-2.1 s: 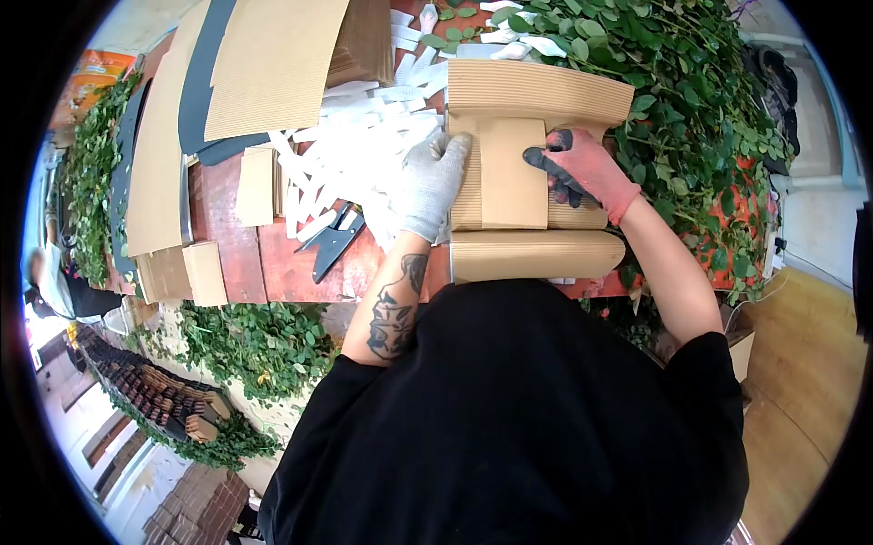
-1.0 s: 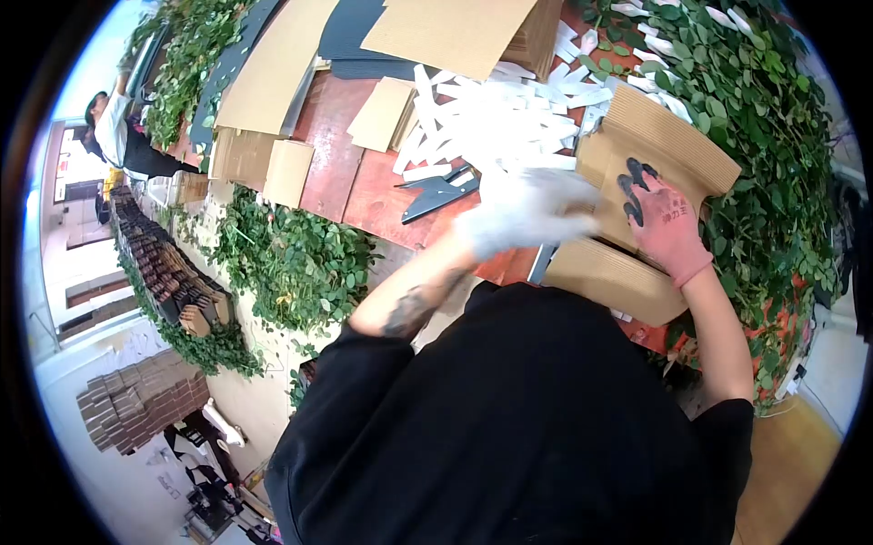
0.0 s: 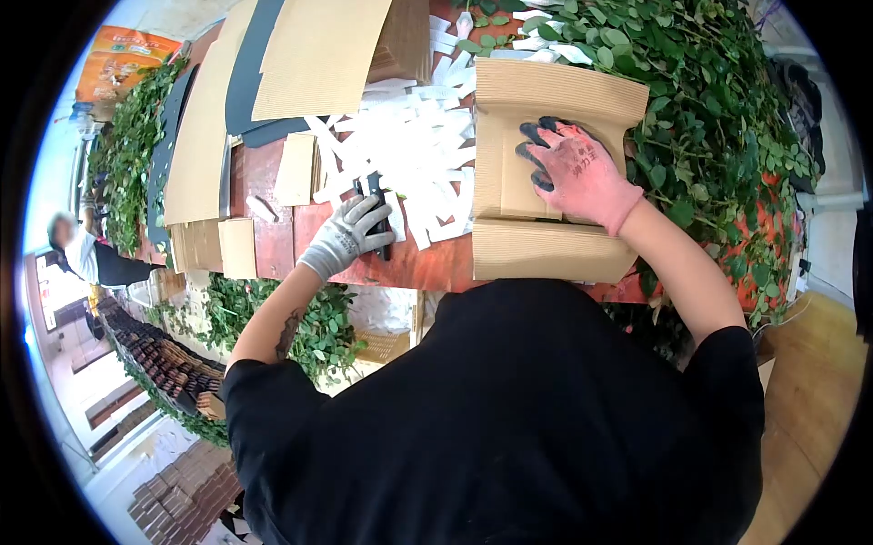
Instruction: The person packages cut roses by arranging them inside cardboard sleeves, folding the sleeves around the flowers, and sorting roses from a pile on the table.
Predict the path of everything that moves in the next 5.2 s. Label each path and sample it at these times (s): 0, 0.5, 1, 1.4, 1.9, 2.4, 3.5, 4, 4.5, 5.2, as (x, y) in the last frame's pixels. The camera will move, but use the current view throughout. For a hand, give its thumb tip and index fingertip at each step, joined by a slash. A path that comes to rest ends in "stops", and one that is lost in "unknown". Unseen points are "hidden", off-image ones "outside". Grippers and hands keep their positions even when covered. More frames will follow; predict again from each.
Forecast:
black plier stapler: (377, 215) (354, 140) (419, 81) (420, 87) (422, 93) (338, 231) (341, 223) stops
left hand: (368, 239)/(390, 236) (319, 147)/(317, 118) (408, 110)/(386, 53) (414, 108)/(384, 61) (414, 104)/(383, 65) (363, 236)/(358, 200) (528, 238)/(529, 200) (526, 238)/(526, 203) (527, 238)/(526, 196) (528, 234)/(525, 192)
right hand: (537, 184)/(532, 149) (541, 179)/(531, 149) (537, 182)/(530, 154) (537, 180)/(529, 150) (540, 180)/(530, 151) (539, 190)/(519, 160) (541, 192)/(528, 166) (544, 191)/(537, 165) (542, 196)/(538, 165) (621, 39)/(616, 30)

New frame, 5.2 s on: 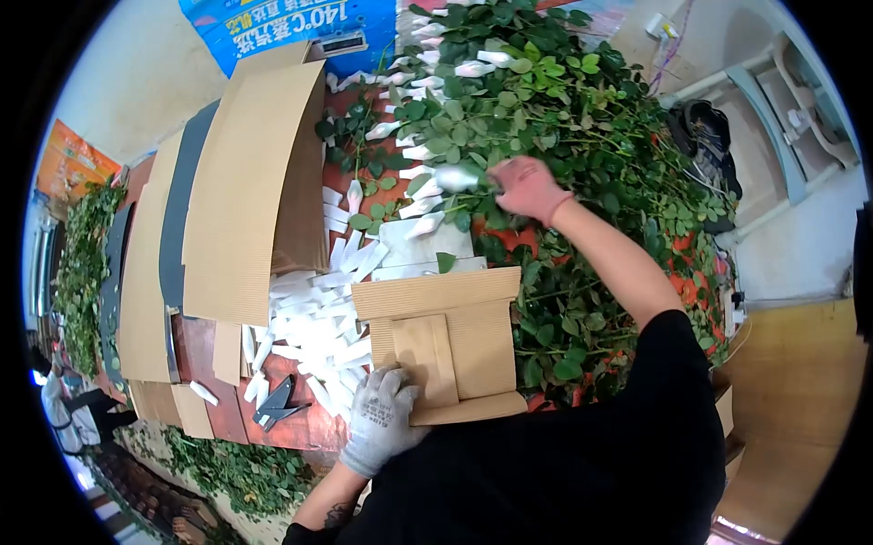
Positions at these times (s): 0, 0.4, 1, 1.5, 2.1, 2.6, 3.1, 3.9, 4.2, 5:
bunch of pink roses: (498, 181) (467, 116) (513, 63) (664, 13) (516, 82) (554, 84) (641, 90) (722, 146) (770, 169) (794, 183)
long-stemmed netted rose: hidden hidden hidden hidden hidden hidden hidden (598, 179) (596, 177) (574, 109)
left hand: (425, 421)/(416, 389) (424, 420)/(417, 391) (428, 419)/(422, 392) (427, 419)/(420, 392) (426, 418)/(419, 389) (426, 424)/(420, 388) (536, 176)/(501, 129) (534, 212)/(512, 198) (575, 209)/(555, 191) (497, 120)/(488, 116)
right hand: (499, 193)/(495, 181) (462, 139)/(450, 101) (522, 76)/(511, 54) outside (508, 116)/(506, 100) (566, 97)/(570, 71) (630, 109)/(640, 85) (696, 149)/(708, 144) (760, 167)/(767, 164) (807, 189)/(807, 179)

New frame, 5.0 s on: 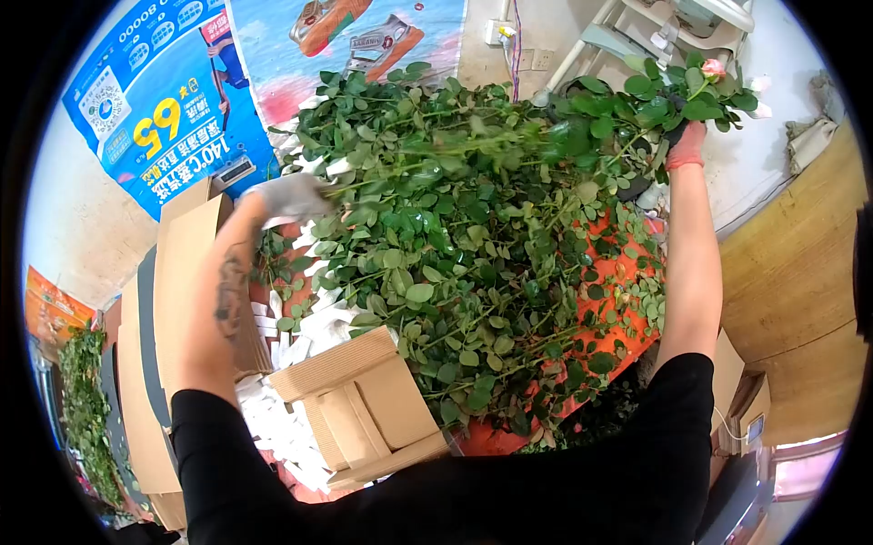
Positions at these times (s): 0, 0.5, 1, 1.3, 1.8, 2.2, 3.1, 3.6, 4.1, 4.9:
bunch of pink roses: (668, 102) outside hidden outside (739, 65) (552, 75) (360, 220) (312, 109) (344, 163) (353, 165)
long-stemmed netted rose: (396, 166) (280, 242) (315, 142) (333, 145) (253, 259) (257, 260) (316, 279) (307, 258) (288, 284) (283, 293)
left hand: (331, 210)/(329, 207) (233, 269)/(234, 254) (358, 208)/(302, 150) (289, 186)/(283, 177) (231, 265)/(233, 258) (233, 255)/(242, 247) (305, 269)/(301, 260) (274, 254)/(281, 248) (256, 313)/(263, 305) (278, 295)/(284, 290)
right hand: (684, 99)/(680, 89) outside unknown

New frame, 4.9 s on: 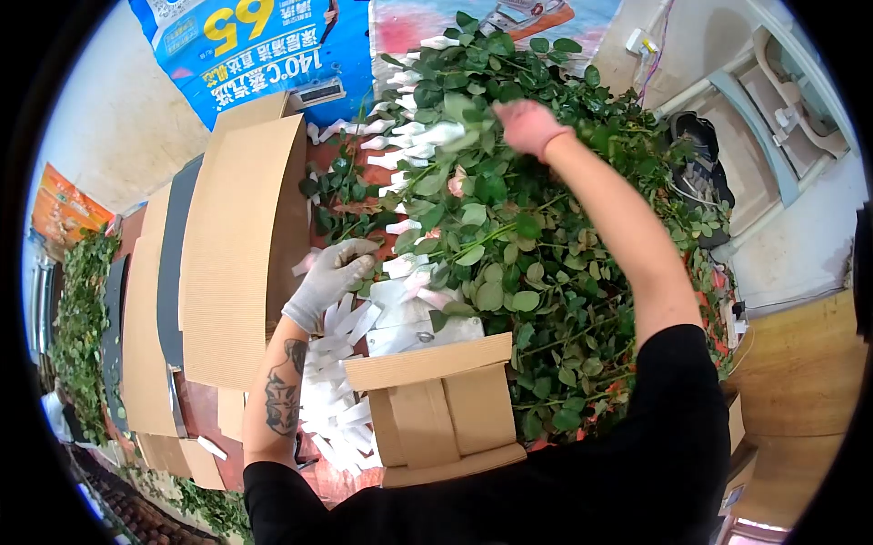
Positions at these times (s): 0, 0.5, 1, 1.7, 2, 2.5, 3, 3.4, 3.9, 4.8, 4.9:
bunch of pink roses: (488, 129) (617, 70) (748, 127) (715, 164) (713, 200) (734, 219) (647, 192) (529, 222) (526, 217) (684, 155) (688, 156)
long-stemmed netted rose: hidden (390, 215) (387, 161) (434, 132) hidden hidden hidden hidden hidden hidden hidden
long-stemmed netted rose: hidden hidden hidden hidden (502, 251) (506, 193) (410, 155) (382, 163) (381, 176) (411, 174) (411, 174)
left hand: (371, 259)/(376, 252) (358, 246)/(349, 221) (342, 179)/(336, 169) (409, 128)/(406, 100) (483, 254)/(474, 211) (499, 174)/(501, 161) (370, 133)/(365, 118) (343, 166)/(333, 152) (339, 179)/(324, 161) (458, 261)/(471, 235) (461, 265)/(467, 238)
right hand: (515, 122)/(506, 114) (635, 92)/(635, 85) (764, 133)/(767, 119) (737, 170)/(747, 147) (720, 183)/(736, 153) (743, 214)/(757, 184) (687, 214)/(677, 178) (552, 224)/(543, 213) (546, 221)/(535, 203) (677, 171)/(682, 149) (676, 170)/(679, 150)

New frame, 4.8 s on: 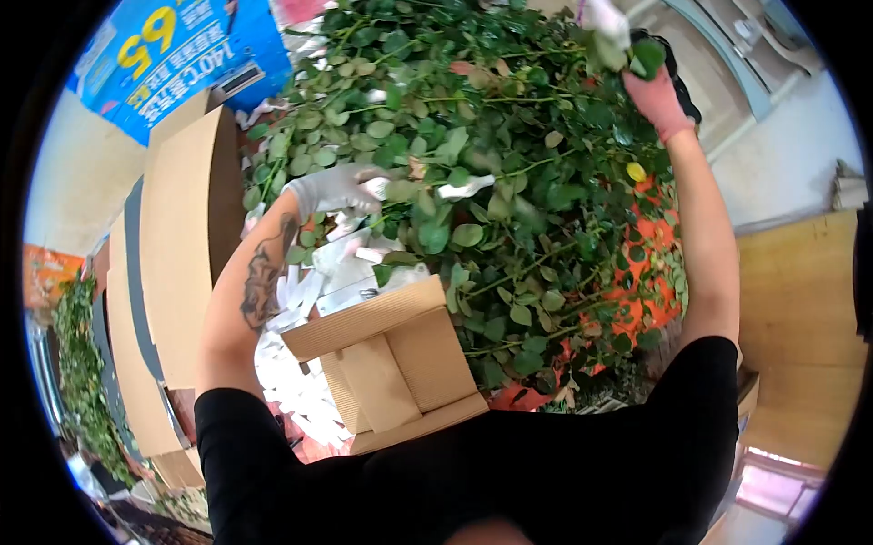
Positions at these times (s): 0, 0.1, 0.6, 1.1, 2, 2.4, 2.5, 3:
bunch of pink roses: (621, 57) (625, 56) (506, 193) (637, 85) (543, 72) (649, 41) (621, 48) (533, 133)
long-stemmed netted rose: hidden hidden hidden hidden (411, 131) (442, 141) (450, 134) (413, 191)
left hand: (379, 210)/(394, 180) (383, 213)/(392, 185) (384, 193)/(390, 180) (374, 222)/(378, 204) (394, 116)/(397, 132) (408, 180)/(405, 148) (418, 172)/(422, 143) (426, 183)/(438, 178)
right hand: (615, 75)/(618, 52) (612, 72)/(613, 52) (523, 201)/(501, 171) (651, 89)/(658, 65) (565, 87)/(564, 58) (650, 52)/(659, 29) (633, 63)/(637, 34) (555, 143)/(538, 98)

